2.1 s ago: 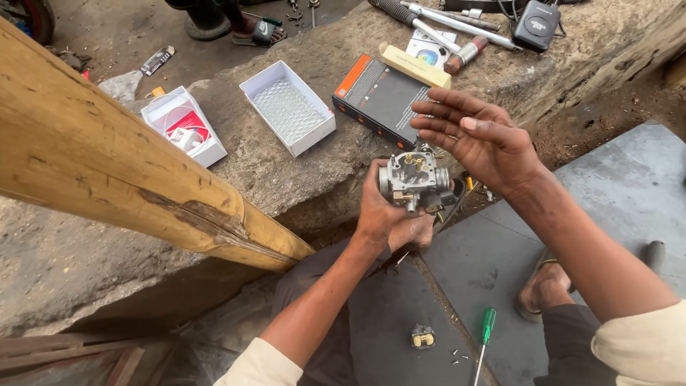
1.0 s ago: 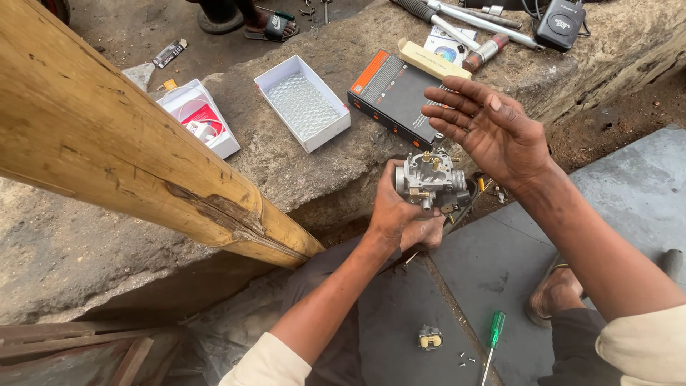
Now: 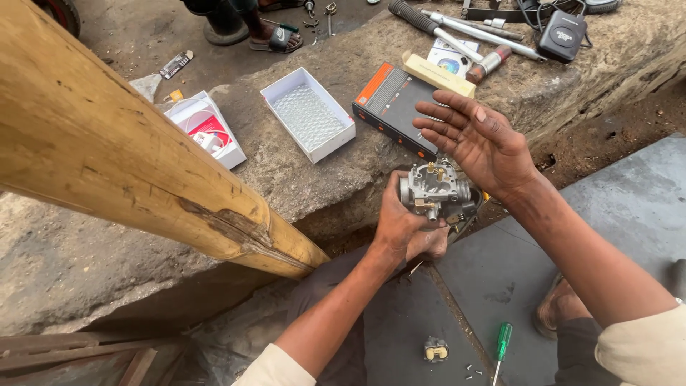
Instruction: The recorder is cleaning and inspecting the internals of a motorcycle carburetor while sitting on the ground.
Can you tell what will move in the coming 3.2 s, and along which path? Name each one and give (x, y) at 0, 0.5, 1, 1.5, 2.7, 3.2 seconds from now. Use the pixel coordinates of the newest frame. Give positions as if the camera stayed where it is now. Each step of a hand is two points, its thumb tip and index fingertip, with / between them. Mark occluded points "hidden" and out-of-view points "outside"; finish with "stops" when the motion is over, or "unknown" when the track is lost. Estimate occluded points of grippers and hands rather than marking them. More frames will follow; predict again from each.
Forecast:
silver metal carburetor: (435, 189) (432, 188) (432, 188) (434, 190) (442, 202) (436, 196)
left hand: (443, 222)/(421, 179) (442, 220)/(419, 178) (441, 220)/(418, 178) (442, 221)/(420, 179) (451, 236)/(425, 188) (447, 228)/(421, 185)
right hand: (477, 114)/(437, 95) (466, 116)/(433, 99) (468, 129)/(428, 105) (497, 130)/(457, 110) (537, 119)/(473, 97) (549, 131)/(472, 107)

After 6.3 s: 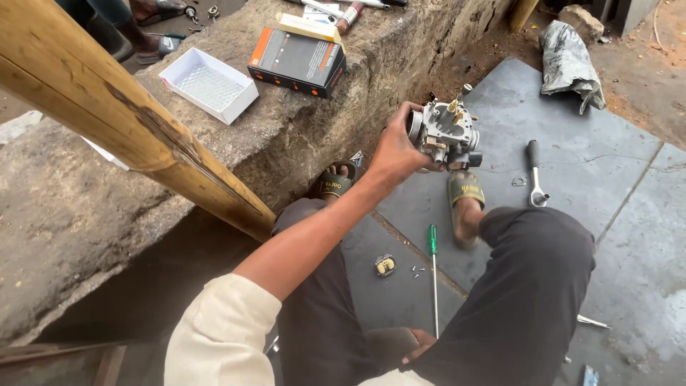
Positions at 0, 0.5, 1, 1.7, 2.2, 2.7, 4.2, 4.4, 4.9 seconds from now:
silver metal carburetor: (446, 133) (493, 122) (446, 129) (368, 160) (378, 144) (363, 128) (366, 135) (365, 131) (370, 128)
left hand: (446, 169)/(429, 116) (484, 153)/(477, 106) (442, 150)/(438, 110) (366, 188)/(356, 144) (372, 170)/(365, 127) (366, 154)/(351, 113) (365, 162)/(356, 122) (366, 164)/(356, 124) (368, 162)/(363, 114)

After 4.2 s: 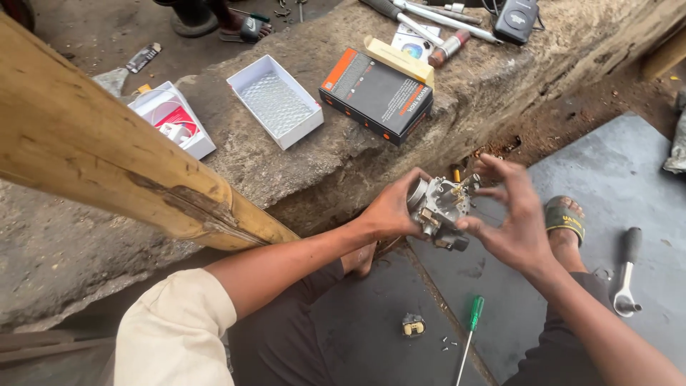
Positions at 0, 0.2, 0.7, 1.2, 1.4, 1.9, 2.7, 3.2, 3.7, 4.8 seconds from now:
silver metal carburetor: (442, 208) (444, 208) (451, 207) (473, 192) (470, 195) (475, 186) (456, 202) (474, 194) (469, 201) (439, 200)
left hand: (432, 240)/(434, 187) (432, 241)/(433, 188) (436, 243)/(445, 181) (433, 225)/(440, 171) (432, 229)/(438, 186) (430, 208)/(435, 182) (425, 229)/(427, 197) (366, 103)/(305, 63) (362, 100)/(306, 63) (435, 230)/(429, 175)
right hand: (453, 221)/(479, 163) (438, 259)/(467, 158) (443, 248)/(463, 161) (468, 228)/(510, 147) (467, 231)/(506, 147) (499, 212)/(501, 144) (453, 237)/(479, 151) (465, 223)/(505, 144) (461, 233)/(493, 152) (478, 207)/(489, 157)

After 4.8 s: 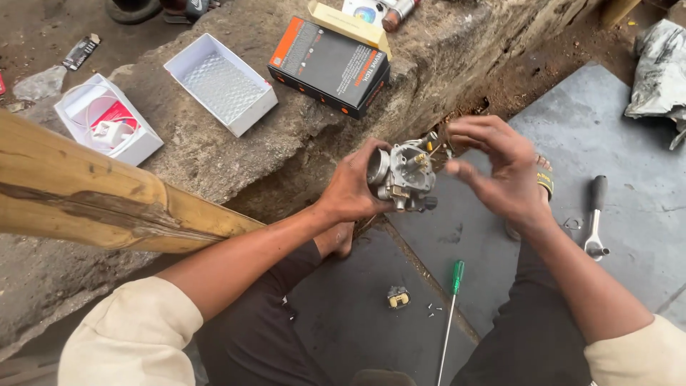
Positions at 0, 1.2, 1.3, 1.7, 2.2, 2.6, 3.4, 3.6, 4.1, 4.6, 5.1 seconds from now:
silver metal carburetor: (404, 176) (396, 159) (397, 159) (409, 169) (376, 187) (382, 195) (390, 187) (390, 183) (392, 198) (394, 204) (391, 194)
left hand: (404, 208)/(391, 151) (399, 190)/(391, 140) (398, 189)/(392, 140) (389, 202)/(390, 132) (384, 178)/(391, 154) (390, 181)/(396, 161) (401, 171)/(394, 154) (394, 164)/(391, 149) (404, 182)/(400, 166) (413, 196)/(408, 176) (409, 188)/(400, 164)
right hand: (441, 179)/(446, 124) (437, 161)/(417, 140) (437, 160)/(416, 140) (429, 166)/(437, 148) (388, 202)/(406, 176) (400, 228)/(394, 181) (406, 197)/(419, 184) (418, 190)/(427, 185) (409, 230)/(411, 183) (404, 234)/(425, 200) (407, 211)/(419, 197)

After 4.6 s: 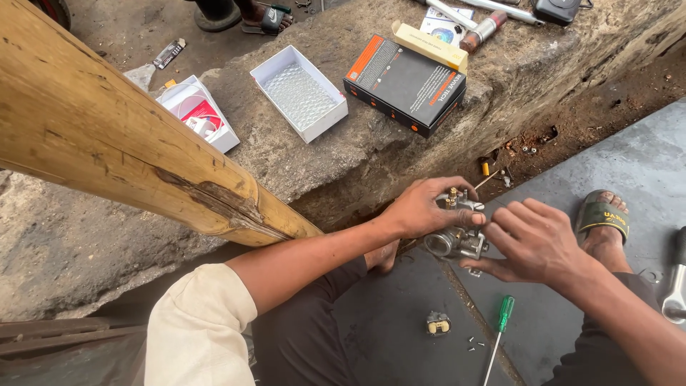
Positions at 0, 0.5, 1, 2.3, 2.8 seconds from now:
silver metal carburetor: (456, 227) (453, 217) (454, 218) (455, 223) (455, 212)
left hand: (480, 222)/(472, 200) (477, 214)/(466, 187) (474, 214)/(463, 191) (479, 209)/(469, 199) (477, 204)/(464, 184)
right hand: (463, 260)/(491, 229) (468, 237)/(481, 224) (468, 256)/(482, 213) (470, 260)/(478, 226) (482, 218)/(491, 213)

